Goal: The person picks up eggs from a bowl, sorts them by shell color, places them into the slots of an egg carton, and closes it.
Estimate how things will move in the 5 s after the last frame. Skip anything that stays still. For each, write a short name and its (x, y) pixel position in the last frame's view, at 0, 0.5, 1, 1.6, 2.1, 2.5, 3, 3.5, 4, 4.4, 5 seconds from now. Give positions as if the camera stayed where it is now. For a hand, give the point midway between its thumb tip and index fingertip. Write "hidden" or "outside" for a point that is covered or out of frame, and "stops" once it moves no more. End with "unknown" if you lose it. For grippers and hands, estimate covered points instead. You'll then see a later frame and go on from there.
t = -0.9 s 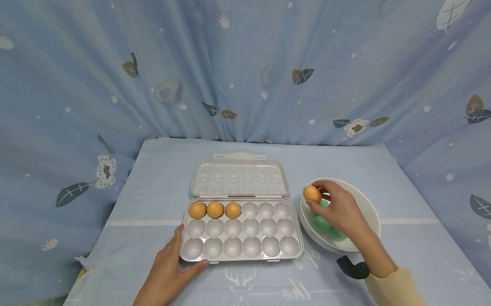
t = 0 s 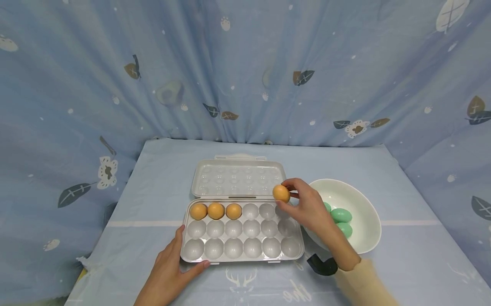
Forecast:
orange egg: (281, 194) (265, 197) (256, 202) (250, 208) stops
green egg: (326, 207) (326, 207) (326, 207) (326, 207) (326, 207) (326, 207) (326, 207) (326, 207) (326, 207) (326, 207) (315, 210)
right hand: (278, 195) (262, 198) (250, 205) (246, 209) (247, 209) (256, 199) (281, 194) (298, 196) (310, 198) (317, 200) (313, 208)

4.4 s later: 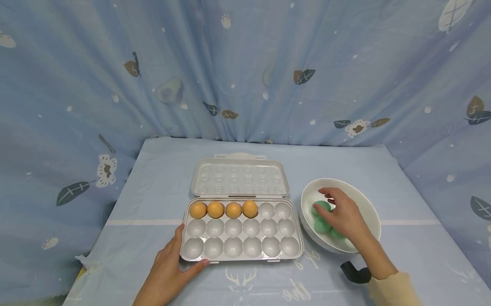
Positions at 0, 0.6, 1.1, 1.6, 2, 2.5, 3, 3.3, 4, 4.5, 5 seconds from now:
green egg: (321, 208) (315, 210) (310, 212) (309, 211) (310, 205) (304, 197) (288, 196) (272, 198) (242, 204) (221, 211) (202, 221)
right hand: (317, 200) (313, 207) (306, 212) (305, 213) (306, 206) (300, 198) (283, 197) (268, 199) (236, 207) (215, 214) (197, 223)

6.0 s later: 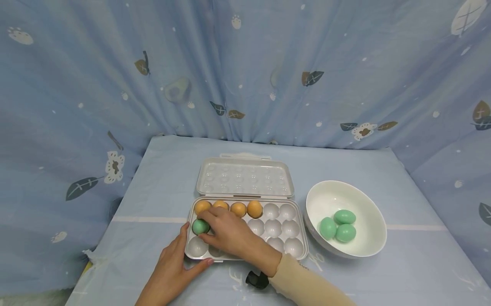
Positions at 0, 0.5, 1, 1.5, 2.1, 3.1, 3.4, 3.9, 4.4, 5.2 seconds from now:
green egg: (328, 228) (328, 228) (328, 228) (328, 228) (328, 228) (328, 228) (328, 228) (328, 228) (324, 227) (316, 217)
right hand: (196, 229) (206, 219) (231, 208) (262, 205) (294, 209) (329, 226) (334, 226) (332, 230) (327, 230) (310, 218)

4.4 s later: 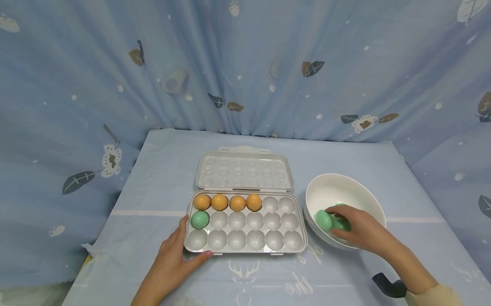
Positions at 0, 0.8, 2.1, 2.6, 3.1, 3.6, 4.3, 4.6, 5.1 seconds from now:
green egg: (324, 220) (315, 211) (278, 196) (249, 202) (228, 210) (218, 218) stops
right hand: (326, 223) (310, 212) (271, 199) (242, 205) (222, 213) (212, 221) (214, 219) (225, 208) (263, 194)

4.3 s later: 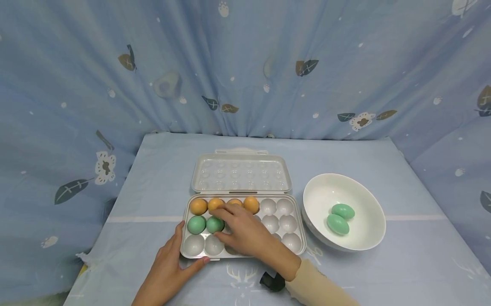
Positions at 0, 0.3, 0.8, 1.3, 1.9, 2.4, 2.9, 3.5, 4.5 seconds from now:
green egg: (343, 212) (343, 212) (343, 212) (343, 212) (343, 212) (343, 212) (330, 211) (314, 211) (301, 198)
right hand: (210, 224) (221, 212) (259, 197) (296, 192) (325, 201) (334, 208) (324, 211) (308, 210) (294, 197)

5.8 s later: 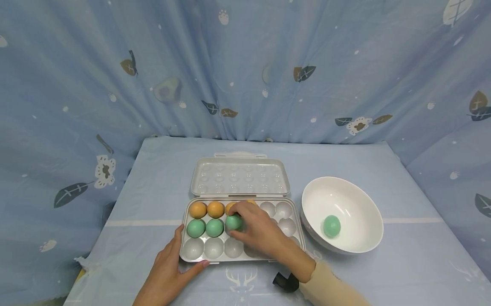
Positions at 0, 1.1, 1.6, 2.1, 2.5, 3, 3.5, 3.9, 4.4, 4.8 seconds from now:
green egg: (331, 226) (331, 226) (331, 226) (331, 226) (331, 226) (331, 226) (322, 222) (314, 220) (314, 209) (303, 206)
right hand: (227, 226) (239, 213) (262, 201) (288, 202) (310, 205) (328, 214) (317, 222) (308, 219) (309, 210) (298, 205)

